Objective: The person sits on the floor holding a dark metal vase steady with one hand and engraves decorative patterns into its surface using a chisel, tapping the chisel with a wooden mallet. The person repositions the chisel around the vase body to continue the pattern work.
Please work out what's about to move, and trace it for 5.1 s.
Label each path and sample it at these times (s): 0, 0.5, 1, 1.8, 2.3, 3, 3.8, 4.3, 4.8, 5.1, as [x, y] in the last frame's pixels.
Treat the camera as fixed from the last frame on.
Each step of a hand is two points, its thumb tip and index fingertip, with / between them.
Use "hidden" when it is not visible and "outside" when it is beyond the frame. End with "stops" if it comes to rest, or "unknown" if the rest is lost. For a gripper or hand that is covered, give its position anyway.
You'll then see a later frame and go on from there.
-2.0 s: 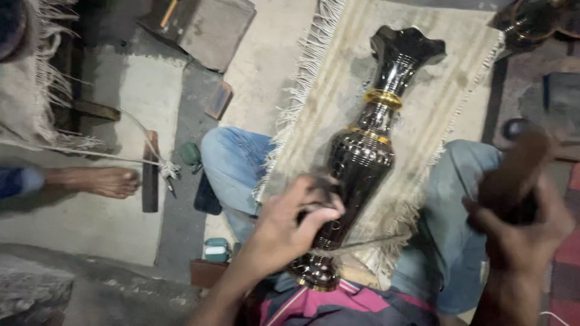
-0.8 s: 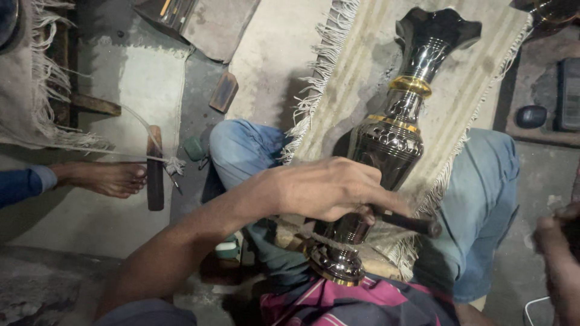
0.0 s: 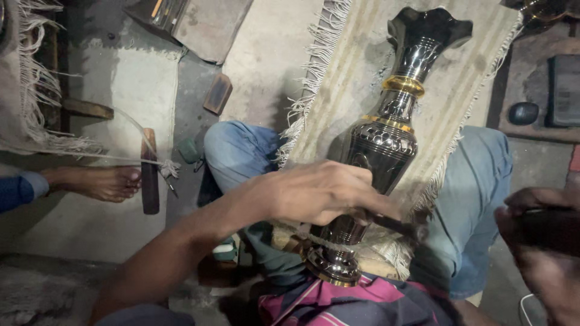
dark metal engraving chisel: [391, 224] [365, 191] [331, 182] [310, 198] [378, 191] [402, 214] [404, 240] [394, 252] [299, 174] [280, 170]
wooden stick mallet: [548, 230] [473, 179] [404, 111] [348, 143] [495, 141] [529, 201] [532, 241] [484, 263] [513, 208] [477, 177]
left hand: [339, 211]/[399, 209] [345, 206]/[367, 202] [339, 202]/[338, 195] [333, 208]/[324, 205] [354, 212]/[368, 185] [363, 224]/[398, 201] [350, 223]/[406, 225] [340, 218]/[390, 231] [323, 198]/[311, 176] [305, 192]/[290, 166]
right hand: [502, 216]/[516, 187] [499, 197]/[504, 162] [464, 150]/[426, 102] [422, 153]/[351, 109] [493, 185]/[508, 130] [498, 207]/[516, 187] [476, 238]/[496, 230] [466, 244]/[490, 228] [435, 195]/[484, 176] [400, 185]/[423, 167]

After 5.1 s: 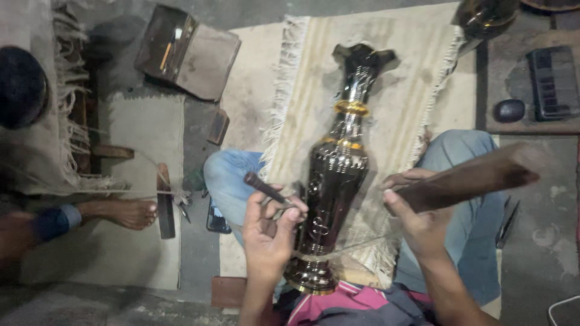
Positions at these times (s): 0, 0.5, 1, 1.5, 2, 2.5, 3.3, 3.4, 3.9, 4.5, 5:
dark metal engraving chisel: [270, 192] [276, 191] [279, 199] [277, 201] [277, 202] [286, 204] [295, 198] [296, 197] [316, 201] [332, 200] [343, 203]
wooden stick mallet: [464, 181] [440, 169] [442, 141] [356, 129] [306, 136] [294, 153] [337, 138] [345, 134] [379, 147] [434, 160] [508, 125]
left hand: [295, 210]/[280, 187] [301, 208]/[285, 188] [308, 211]/[292, 202] [312, 206]/[293, 201] [313, 208]/[294, 201] [315, 210]/[298, 201] [315, 208]/[307, 202] [317, 206]/[311, 201] [323, 211]/[319, 205] [328, 215]/[324, 196] [325, 225]/[335, 206]
right hand: [390, 196]/[411, 176] [372, 194]/[385, 178] [386, 183]/[401, 163] [363, 136]/[296, 118] [315, 169]/[233, 137] [322, 167]/[236, 137] [392, 136]/[319, 109] [394, 142]/[321, 115] [439, 154]/[385, 99] [464, 184]/[457, 150] [461, 167]/[475, 146]

